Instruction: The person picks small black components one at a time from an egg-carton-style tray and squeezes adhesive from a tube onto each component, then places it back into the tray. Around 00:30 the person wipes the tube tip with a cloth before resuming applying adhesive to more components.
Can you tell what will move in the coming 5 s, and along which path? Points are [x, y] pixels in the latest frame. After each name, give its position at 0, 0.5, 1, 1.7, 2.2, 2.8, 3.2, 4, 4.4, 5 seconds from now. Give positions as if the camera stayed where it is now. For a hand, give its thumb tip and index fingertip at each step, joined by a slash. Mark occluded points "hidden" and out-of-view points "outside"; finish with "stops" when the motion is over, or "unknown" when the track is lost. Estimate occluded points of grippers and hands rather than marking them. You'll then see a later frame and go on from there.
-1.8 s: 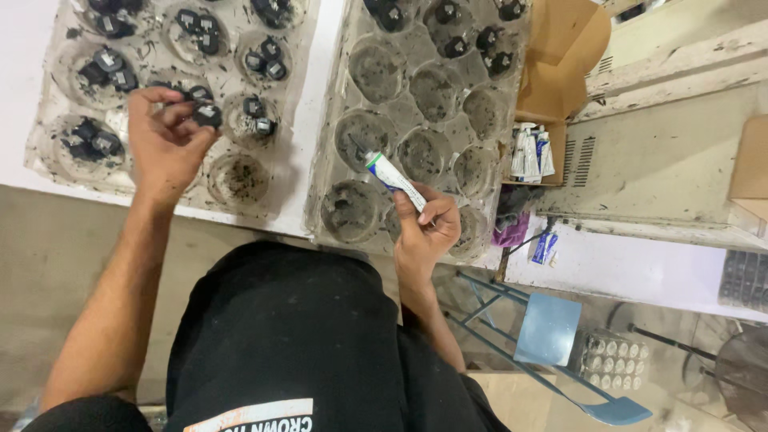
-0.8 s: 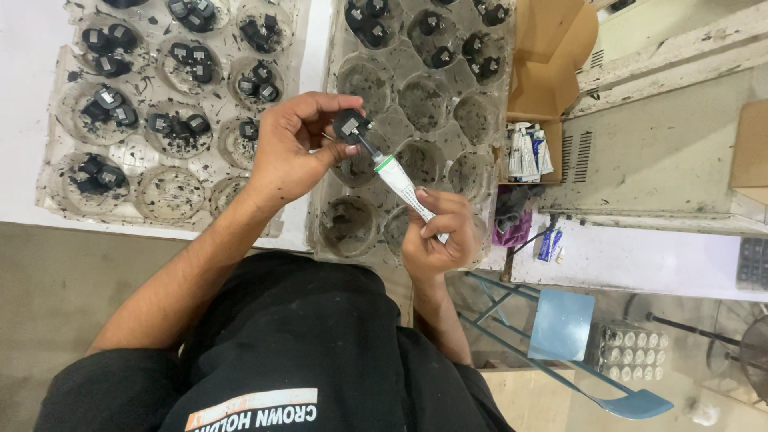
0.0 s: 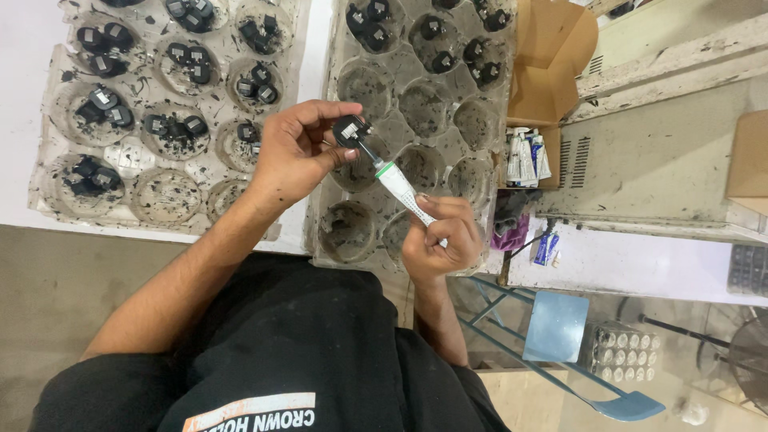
white and blue adhesive tube: [402, 191] [416, 172] [405, 176] [444, 172] [499, 202] [473, 196] [401, 186] [378, 184] [409, 175] [424, 160]
small black component: [349, 130] [356, 131] [359, 140] [376, 97] [398, 70] [419, 44] stops
small black component: [259, 151] [259, 151] [259, 151] [259, 151] [259, 151] [259, 151] [259, 151] [262, 143] [281, 110] [379, 86]
left hand: [353, 152]/[359, 111] [357, 148]/[362, 116] [350, 148]/[365, 133] [374, 120]/[371, 96] [428, 60]/[416, 35] [354, 58]/[343, 42] [127, 158]/[119, 145] [272, 154]/[256, 148] [292, 126]/[280, 92] [379, 114]/[389, 67]
right hand: [417, 204]/[432, 235] [423, 182]/[440, 214] [418, 187]/[432, 218] [449, 185]/[466, 212] [502, 215]/[513, 239] [477, 208]/[492, 228] [415, 194]/[433, 196] [394, 198]/[412, 204] [417, 192]/[438, 203] [429, 174]/[449, 213]

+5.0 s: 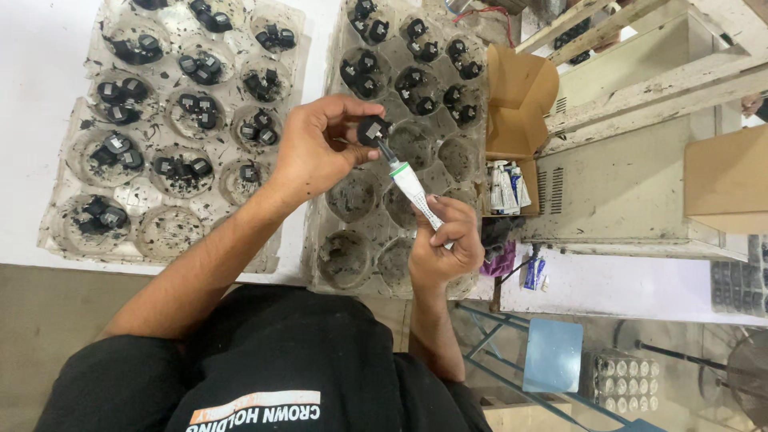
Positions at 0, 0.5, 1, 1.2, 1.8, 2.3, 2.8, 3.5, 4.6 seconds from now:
white and blue adhesive tube: [413, 191] [410, 189] [410, 188] [409, 188] [417, 184] [413, 191] [409, 195] [430, 207] [403, 213]
small black component: [372, 130] [367, 132] [365, 134] [364, 133] [369, 146] [370, 158] [365, 161] [360, 120] [362, 119]
left hand: [372, 153]/[380, 114] [354, 151]/[377, 113] [355, 155]/[375, 118] [355, 153]/[375, 116] [367, 160]/[373, 133] [364, 163]/[378, 153] [359, 160]/[379, 155] [352, 128]/[357, 114] [265, 179]/[250, 169]
right hand: [418, 203]/[437, 236] [422, 202]/[436, 234] [423, 199]/[437, 231] [424, 200]/[438, 231] [423, 195]/[440, 229] [423, 203]/[439, 236] [417, 204]/[437, 237] [433, 219]/[452, 248] [408, 226]/[428, 248]

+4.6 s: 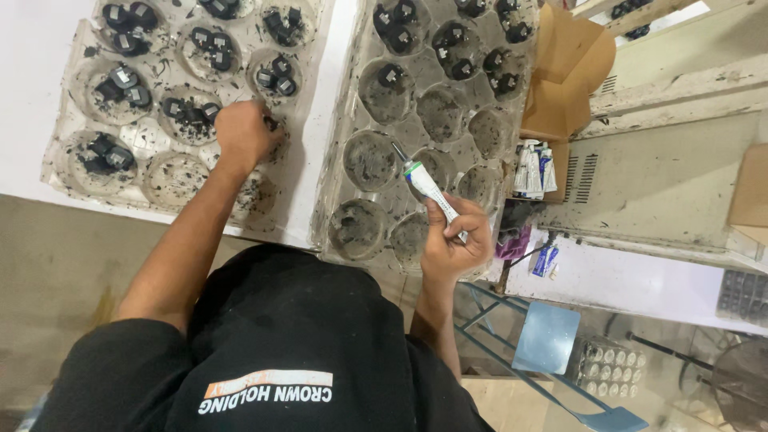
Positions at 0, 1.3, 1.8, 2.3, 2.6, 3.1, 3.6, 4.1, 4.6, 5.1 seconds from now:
white and blue adhesive tube: [428, 188] [448, 196] [446, 199] [449, 179] [448, 178] [440, 175] [460, 176] [475, 208] [490, 201] [490, 200]
small black component: [270, 122] [409, 126] [408, 129] [400, 117] [403, 128] [396, 132] [382, 101] [376, 86] [370, 99] [370, 99]
left hand: [281, 132]/[265, 120] [401, 148]/[424, 106] [403, 153]/[420, 109] [399, 133]/[407, 98] [393, 134]/[409, 120] [387, 131]/[406, 126] [384, 121]/[381, 89] [376, 98]/[366, 78] [378, 112]/[356, 82] [214, 135]/[207, 123]
right hand: [433, 203]/[451, 229] [467, 216]/[475, 258] [464, 217]/[473, 261] [459, 195]/[469, 231] [460, 193]/[471, 229] [454, 195]/[467, 226] [465, 187]/[478, 223] [473, 220]/[480, 248] [493, 211]/[504, 237] [493, 209]/[509, 231]

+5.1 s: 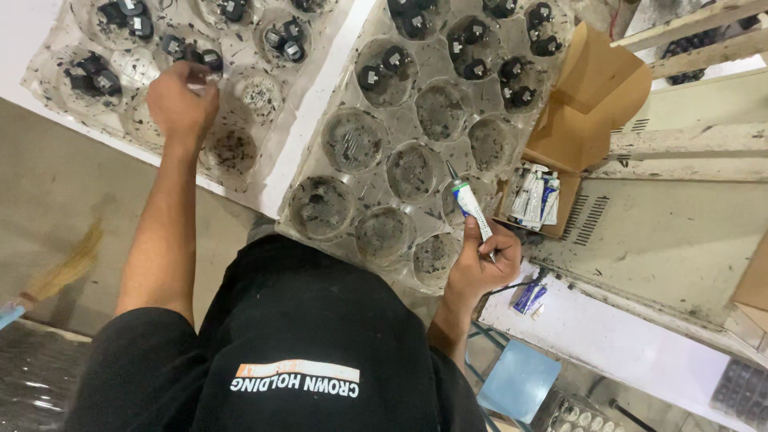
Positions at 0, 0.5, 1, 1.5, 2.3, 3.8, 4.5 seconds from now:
white and blue adhesive tube: [472, 210] [458, 205] [414, 198] [390, 181] [403, 167] [387, 131] [388, 136]
small black component: [107, 83] [107, 83] [104, 83] [101, 83] [166, 43] [355, 60] [359, 66]
left hand: [210, 82]/[205, 68] [181, 74]/[172, 39] [137, 46]/[133, 17] [104, 94]/[111, 78] [183, 60]/[157, 28] [349, 85]/[373, 46] [355, 91]/[374, 52]
right hand: [473, 220]/[484, 247] [458, 216]/[473, 244] [417, 208]/[429, 237] [391, 191]/[405, 221] [404, 186]/[427, 208] [398, 153]/[401, 183] [398, 153]/[403, 187]

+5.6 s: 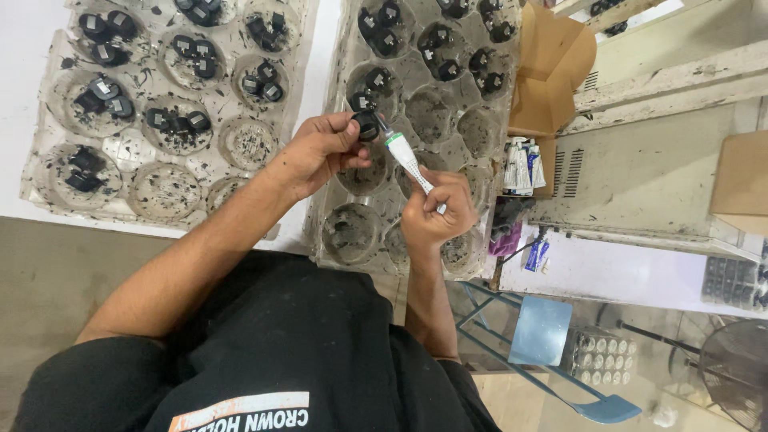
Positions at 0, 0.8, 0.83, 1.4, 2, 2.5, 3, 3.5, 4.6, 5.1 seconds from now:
white and blue adhesive tube: [407, 160] [465, 190] [467, 192] [455, 203] [385, 175] [411, 179] [432, 188] [424, 195] [420, 201] [426, 195]
small black component: [365, 126] [376, 95] [379, 96] [385, 109] stops
small black component: [83, 181] [83, 181] [83, 181] [83, 181] [77, 179] [93, 139] [363, 110] [374, 128] [372, 138] [374, 147]
left hand: [356, 123]/[373, 127] [376, 108]/[377, 81] [376, 109]/[378, 85] [352, 105]/[352, 84] [90, 192]/[49, 155] [131, 128]/[103, 119] [377, 135]/[375, 82] [368, 145]/[386, 106] [371, 162]/[383, 120] [372, 163]/[381, 128]
right hand: [421, 176]/[432, 202] [466, 201]/[484, 221] [467, 203]/[484, 224] [456, 212]/[471, 231] [390, 184]/[413, 195] [422, 190]/[440, 189] [434, 200]/[464, 234] [435, 210]/[451, 247] [439, 222]/[451, 254] [439, 211]/[454, 245]

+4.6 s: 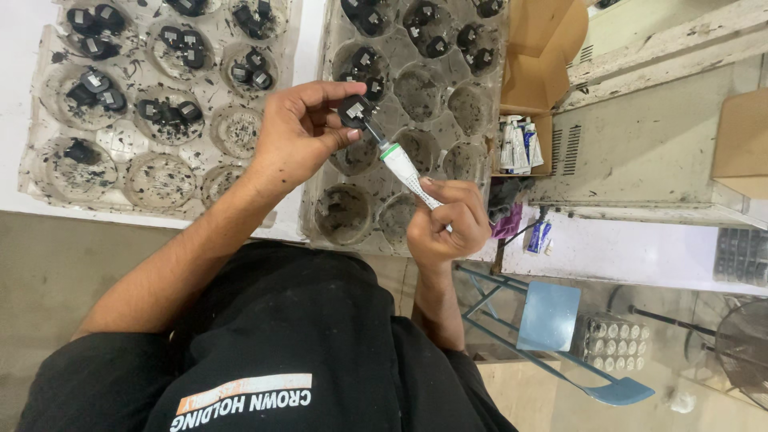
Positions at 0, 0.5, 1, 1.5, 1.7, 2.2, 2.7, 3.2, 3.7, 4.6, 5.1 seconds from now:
white and blue adhesive tube: [406, 172] [411, 164] [409, 169] [410, 168] [420, 164] [523, 213] [590, 269] [579, 275] [570, 251] [543, 217] [556, 211]
small black component: [354, 110] [358, 119] [359, 130] [361, 129] [373, 129] [470, 103] [466, 103] stops
dark gray cloth: [508, 191] [508, 191] [508, 191] [508, 191] [508, 191] [508, 191] [508, 191] [517, 201] [548, 201] [556, 188] [574, 175]
left hand: [355, 135]/[364, 91] [356, 136]/[363, 100] [354, 141]/[369, 122] [350, 129]/[376, 124] [363, 129]/[386, 125] [461, 114]/[469, 91] [472, 112]/[479, 94] [501, 195]/[502, 195] [531, 195]/[532, 190] [538, 197]/[542, 186] [564, 183]/[570, 174]
right hand: [427, 192]/[439, 222] [425, 180]/[441, 212] [425, 184]/[440, 219] [429, 185]/[445, 216] [437, 184]/[455, 209] [525, 224]/[535, 255] [589, 275]/[592, 301] [578, 280]/[583, 302] [568, 254]/[574, 273] [549, 227]/[559, 240] [571, 238]/[575, 225]

